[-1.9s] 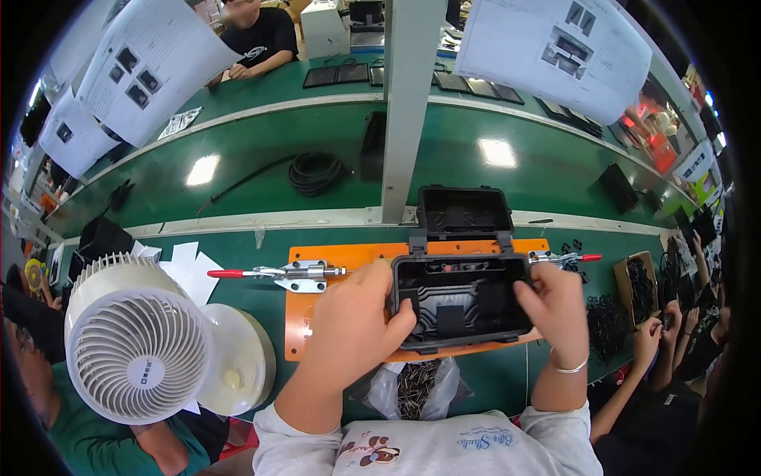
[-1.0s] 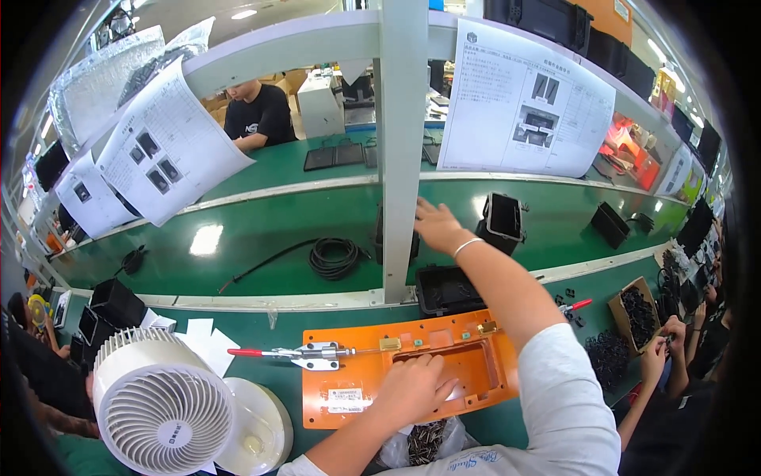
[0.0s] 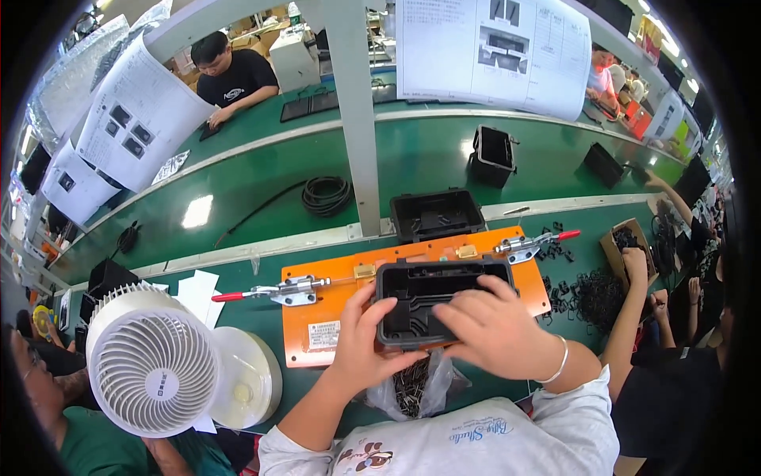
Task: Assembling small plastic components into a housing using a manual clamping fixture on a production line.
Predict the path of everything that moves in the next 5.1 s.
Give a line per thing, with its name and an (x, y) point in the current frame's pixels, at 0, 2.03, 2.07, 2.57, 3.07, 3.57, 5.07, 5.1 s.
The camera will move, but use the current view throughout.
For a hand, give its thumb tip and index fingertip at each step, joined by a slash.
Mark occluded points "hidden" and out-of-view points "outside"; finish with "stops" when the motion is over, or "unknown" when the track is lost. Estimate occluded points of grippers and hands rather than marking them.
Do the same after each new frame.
black plastic housing: (442, 302) (426, 300) stops
small black latch clip: hidden (458, 290) (454, 289) hidden hidden hidden (456, 252) (457, 252)
small black latch clip: hidden (448, 305) (446, 305) (403, 303) (371, 282) (380, 282) (378, 298) (378, 297)
left hand: (420, 354)/(396, 303) (452, 331)/(448, 304) (445, 328)/(441, 302) (407, 315)/(404, 287) (380, 293)/(366, 266) (387, 293)/(373, 266) (382, 305)/(372, 284) (381, 305)/(370, 283)
right hand: (451, 353)/(446, 316) (455, 319)/(459, 299) (452, 319)/(456, 297) (446, 298)/(437, 290) (425, 318)/(418, 309) (403, 312)/(401, 307) (462, 253)/(460, 244) (463, 254)/(460, 246)

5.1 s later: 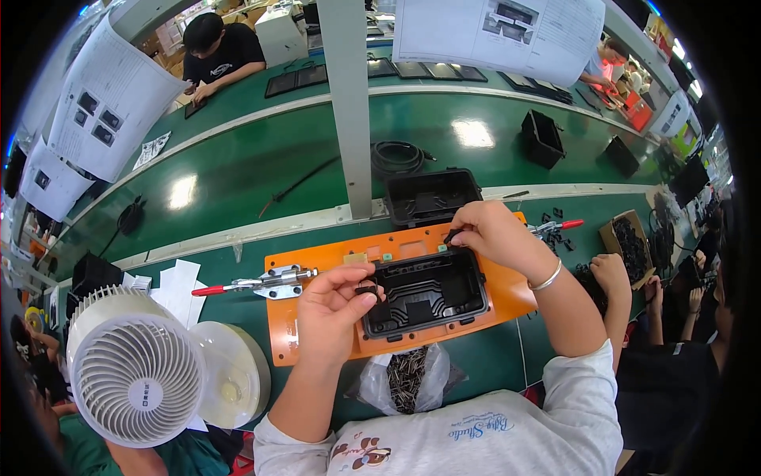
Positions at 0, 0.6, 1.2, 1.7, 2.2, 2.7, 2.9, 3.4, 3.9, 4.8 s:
small black latch clip: (369, 289) (360, 291) (374, 245) (373, 248) stops
left hand: (372, 298)/(360, 274) (372, 304)/(365, 279) (372, 251)/(381, 235) (371, 253)/(376, 246) (367, 268)/(366, 248) (389, 385)/(389, 382) (392, 385)/(395, 381) (353, 291)/(352, 285) (354, 268)/(355, 261) (434, 272)/(420, 225)
right hand: (459, 239)/(457, 230) (451, 246)/(448, 232) (439, 320)/(447, 313) (440, 320)/(447, 312) (425, 369)/(427, 362) (419, 380)/(418, 376) (426, 384)/(421, 380) (471, 248)/(468, 232) (549, 246)/(558, 224) (597, 192)/(590, 208)

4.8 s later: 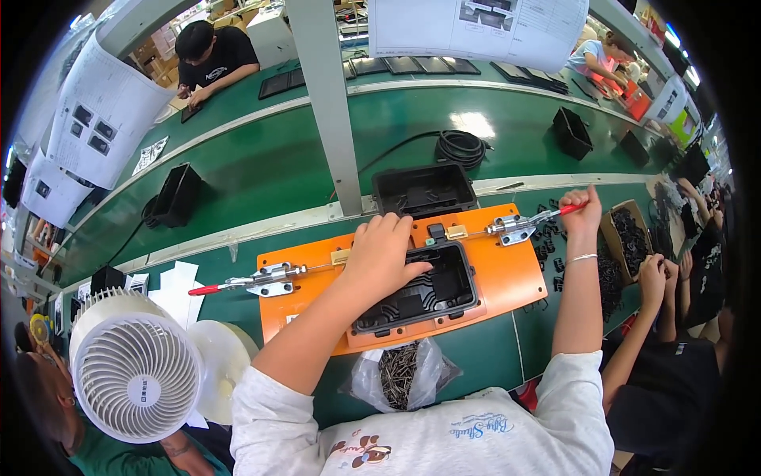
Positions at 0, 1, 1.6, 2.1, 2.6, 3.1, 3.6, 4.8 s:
red-handled toggle clamp lever: (204, 289) (204, 289) (188, 272) (187, 274) (189, 279) (203, 270) (237, 267) (212, 273)
left hand: (424, 267)/(409, 220) (209, 294)/(211, 289) (177, 258)/(188, 261) (177, 258)/(193, 265) (171, 263)/(178, 259) (178, 243)/(202, 258) (247, 235)/(248, 266) (215, 235)/(233, 263)
right hand: (593, 181)/(586, 197) (392, 259)/(393, 203) (367, 275)/(364, 234) (367, 253)/(357, 222) (363, 252)/(370, 239) (359, 257)/(364, 243) (362, 255)/(369, 243) (369, 251)/(376, 243)

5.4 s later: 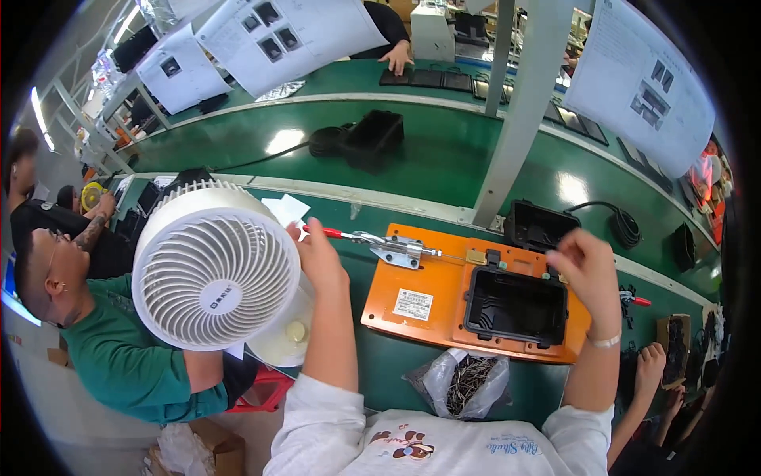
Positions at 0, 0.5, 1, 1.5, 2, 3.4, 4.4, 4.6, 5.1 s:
black plastic housing: (516, 306) (531, 300) (614, 200) (638, 218) stops
black plastic housing: (542, 227) (542, 227) (542, 227) (544, 224) (551, 292) (519, 306) stops
left hand: (305, 218)/(302, 226) (481, 306)/(455, 306) (419, 345)/(401, 350) (398, 350)/(386, 357) (453, 329)/(437, 283) (496, 331)/(481, 280) (459, 384)/(461, 378) (460, 303)/(461, 300) (462, 262)/(459, 259)
right hand: (549, 262)/(566, 256) (573, 298)/(587, 295) (629, 220)/(627, 228) (576, 223)/(580, 228) (606, 278)/(617, 284) (542, 289)/(537, 252) (576, 285)/(580, 283) (569, 287)/(572, 281) (631, 323)/(639, 313)

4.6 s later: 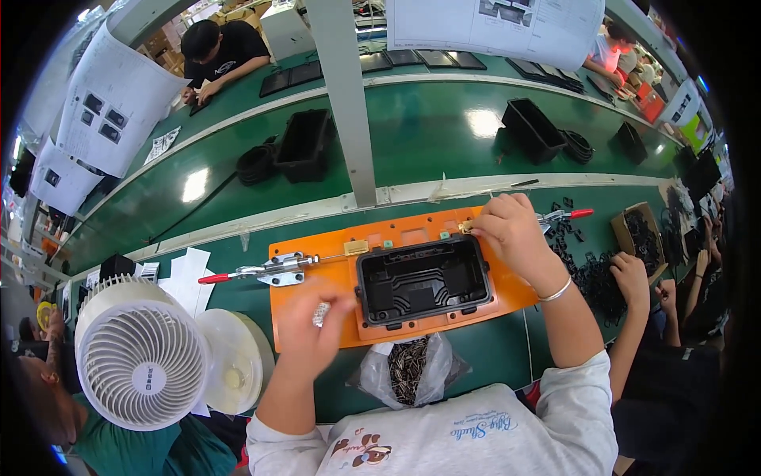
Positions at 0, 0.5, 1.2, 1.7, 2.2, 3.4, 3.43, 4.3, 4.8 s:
small black latch clip: hidden hidden hidden (560, 228) (573, 243) (468, 318) (464, 318) (461, 251) (458, 220)
small black latch clip: hidden hidden hidden hidden hidden (433, 324) (428, 325) (407, 325) (369, 310)
left hand: (351, 303)/(349, 300) (350, 255)/(344, 254) (342, 263)/(339, 252) (341, 264)/(338, 255) (357, 278)/(356, 269) (443, 344)/(444, 309) (438, 342)/(438, 309) (408, 337)/(419, 320) (376, 317)/(381, 297)
right hand: (482, 233)/(482, 226) (576, 239)/(582, 226) (538, 234)/(552, 220) (559, 234)/(564, 235) (578, 236)/(577, 235) (436, 335)/(445, 301) (433, 335)/(441, 300) (424, 329)/(392, 271) (467, 215)/(460, 205)

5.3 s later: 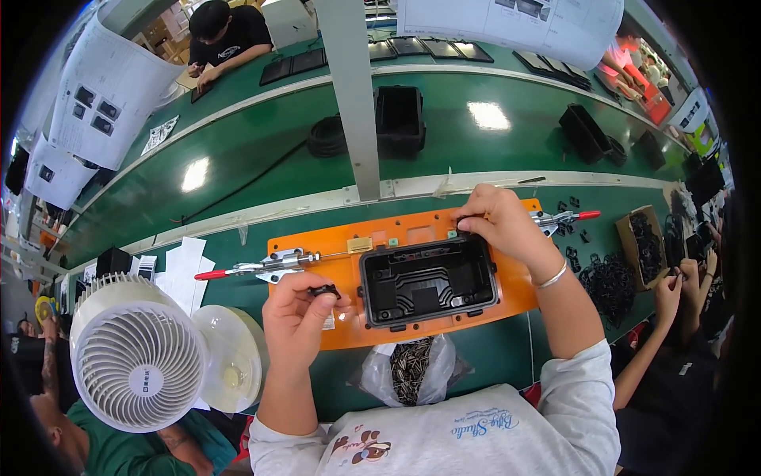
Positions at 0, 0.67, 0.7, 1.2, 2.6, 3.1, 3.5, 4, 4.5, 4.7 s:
small black latch clip: (323, 290) (344, 240) (349, 235) hidden (373, 238) (373, 238) (373, 238) (378, 237) (382, 235) (384, 234)
red-handled toggle clamp lever: (589, 214) (589, 214) (589, 214) (589, 214) (590, 197) (593, 202) (594, 204) (587, 196) (586, 217) (586, 217)
left hand: (329, 296)/(321, 276) (353, 244)/(352, 231) (357, 239)/(354, 226) (386, 234)/(391, 228) (462, 255)/(450, 202) (461, 244)/(448, 203) (463, 246)/(453, 208) (432, 256)/(423, 212) (226, 288)/(221, 279) (218, 284)/(220, 278)
right hand: (463, 223)/(456, 215) (490, 228)/(490, 195) (494, 230)/(496, 199) (541, 237)/(549, 214) (615, 148)/(610, 179) (618, 162)/(615, 188) (623, 163)/(620, 189) (573, 152)/(570, 177) (391, 242)/(384, 230) (392, 252)/(383, 236)

